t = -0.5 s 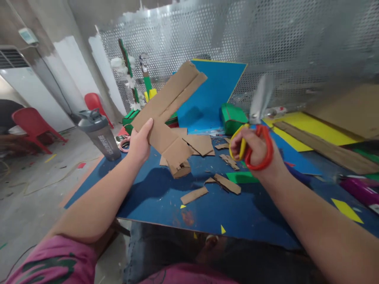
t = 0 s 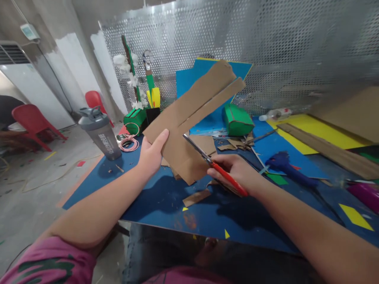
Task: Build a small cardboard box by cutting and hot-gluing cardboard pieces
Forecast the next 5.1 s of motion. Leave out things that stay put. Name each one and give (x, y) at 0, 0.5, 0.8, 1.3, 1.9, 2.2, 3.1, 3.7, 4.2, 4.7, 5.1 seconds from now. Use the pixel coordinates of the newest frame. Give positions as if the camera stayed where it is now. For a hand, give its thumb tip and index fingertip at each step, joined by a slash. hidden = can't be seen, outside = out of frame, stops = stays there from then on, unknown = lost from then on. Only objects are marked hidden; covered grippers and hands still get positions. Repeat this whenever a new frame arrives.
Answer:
red and yellow scissors: (214, 164) (214, 166) (215, 167) (217, 168) (214, 170) stops
left hand: (167, 128)/(163, 126) (169, 130)/(165, 128) (172, 130)/(167, 128) (174, 129)/(171, 127) (176, 131)/(173, 129) (175, 130)/(171, 129) stops
right hand: (199, 174)/(217, 176) (199, 175)/(217, 177) (199, 177)/(215, 178) (200, 178)/(215, 179) (196, 178)/(212, 181) (197, 177)/(214, 182) (197, 178)/(217, 182) (198, 177)/(218, 183) (195, 176)/(215, 186) (194, 174)/(214, 186) (191, 176)/(217, 185)

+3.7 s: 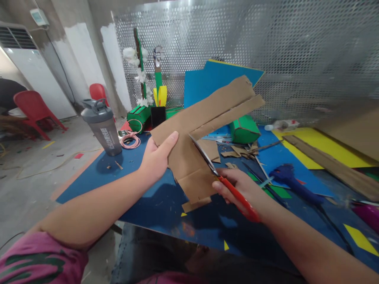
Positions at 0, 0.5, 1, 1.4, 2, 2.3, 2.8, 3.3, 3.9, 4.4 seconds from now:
L-shaped cardboard sheet: (185, 128) (185, 127) (184, 126) (186, 125) (178, 112) (207, 145) (218, 152) (202, 129) (184, 131) (196, 136)
red and yellow scissors: (220, 177) (218, 178) (216, 178) (217, 178) (240, 158) (250, 164) (256, 169) (261, 165) (236, 160) (234, 162)
narrow cardboard strip: hidden hidden hidden hidden hidden (260, 145) (277, 149) (269, 147) (239, 136) (236, 135)
left hand: (182, 131)/(180, 128) (181, 130)/(178, 130) (180, 129)/(178, 128) (180, 129)/(178, 128) (168, 119)/(166, 120) (194, 141)/(192, 144) (213, 152)/(210, 151) (186, 131)/(184, 134) (170, 129)/(172, 130) unknown
right hand: (202, 183)/(221, 191) (198, 181)/(217, 193) (197, 179)/(216, 193) (194, 180)/(220, 192) (215, 164)/(227, 169) (219, 156)/(218, 152) (218, 158)/(215, 150) (223, 153)/(225, 156) (211, 160)/(213, 160) (210, 162)/(213, 163)

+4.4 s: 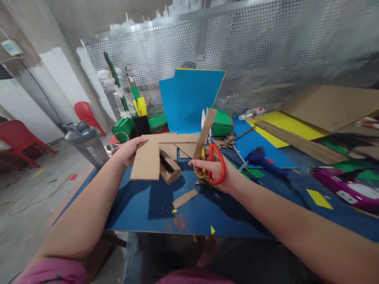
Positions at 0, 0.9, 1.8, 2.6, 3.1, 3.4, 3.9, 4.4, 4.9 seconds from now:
L-shaped cardboard sheet: (172, 141) (191, 145) stops
red and yellow scissors: (207, 158) (197, 162) hidden (195, 162) (194, 165) (192, 164) (198, 159) (194, 162) (195, 162)
narrow cardboard strip: (204, 134) (177, 155) (175, 159) (174, 155) (174, 154) (176, 150) (170, 152) (171, 158) (172, 161)
small cardboard box: hidden (169, 168) (168, 161) (168, 160) (167, 159) (166, 158) (166, 158) (168, 162) (170, 163)
right hand: (187, 161)/(193, 162) (181, 180)/(193, 171) unknown

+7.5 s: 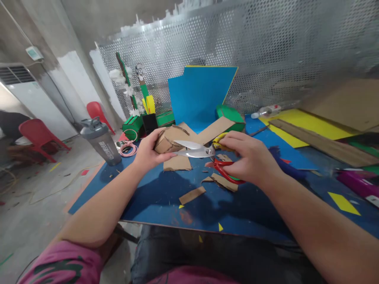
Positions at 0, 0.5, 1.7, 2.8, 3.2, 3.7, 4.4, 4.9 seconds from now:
red and yellow scissors: (213, 154) (216, 152) (220, 150) (204, 169) (210, 170) stops
narrow cardboard strip: (168, 140) (170, 141) (172, 145) (166, 149) (177, 150) (191, 155) stops
small cardboard box: (168, 142) (170, 144) (173, 148) (167, 150) (174, 154) (188, 154) stops
left hand: (178, 154)/(169, 130) (181, 153)/(174, 134) (184, 151)/(177, 136) (173, 136)/(169, 135) (184, 153)/(176, 140) (194, 166)/(184, 146) (189, 162)/(185, 143) (191, 166)/(185, 145)
right hand: (205, 159)/(217, 153) (209, 157)/(220, 154) (224, 155)/(234, 158) (206, 174)/(208, 171) (201, 154)/(201, 154) (199, 160)/(201, 162) (201, 160)/(208, 163) (195, 162)/(206, 159)

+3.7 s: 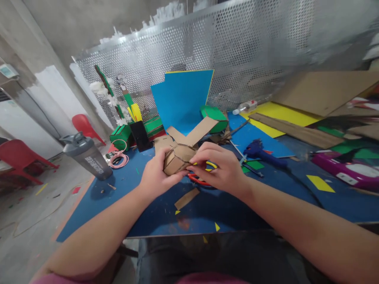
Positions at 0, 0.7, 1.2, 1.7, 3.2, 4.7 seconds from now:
narrow cardboard strip: (181, 160) (181, 160) (183, 161) (178, 161) (172, 175) (175, 166)
small cardboard box: (178, 159) (178, 160) (180, 161) (175, 160) (161, 154) (140, 163)
left hand: (185, 171)/(173, 152) (180, 168)/(173, 149) (181, 172)/(174, 151) (184, 170)/(174, 152) (167, 150)/(161, 143) (175, 157)/(166, 158)
right hand: (188, 165)/(190, 167) (190, 165)/(197, 167) (185, 167)/(195, 163) (187, 164)/(193, 163) (187, 169)/(195, 171) (258, 155)/(266, 152)

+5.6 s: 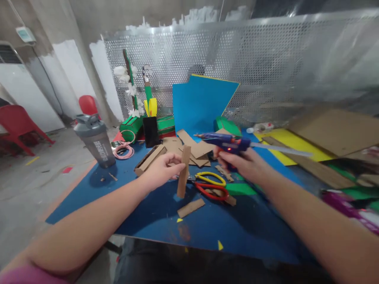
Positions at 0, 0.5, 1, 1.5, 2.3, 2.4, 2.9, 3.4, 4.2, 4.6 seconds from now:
narrow cardboard strip: (184, 171) (181, 172) (178, 171) (181, 171) (181, 171) (182, 171) (181, 169) (180, 168) (169, 150) (169, 150)
blue hot glue gun: (228, 145) (214, 155) (212, 157) (217, 157) (218, 157) (219, 157) (221, 156) (222, 156) (208, 175) (204, 177)
left hand: (189, 166)/(179, 164) (189, 167)/(177, 165) (186, 168)/(176, 165) (184, 168)/(179, 166) (185, 168)/(179, 165) (185, 168)/(179, 165) (185, 167)/(178, 164) (183, 164)/(178, 162) (172, 145)/(163, 145) (171, 145)/(163, 146)
right hand: (212, 155)/(214, 157) (203, 160)/(200, 167) (207, 161)/(199, 171) (210, 161)/(204, 172) (210, 158)/(208, 175) (209, 158)/(208, 175) (209, 158)/(210, 173) (210, 158)/(211, 172) (199, 183)/(203, 190) (198, 184)/(204, 193)

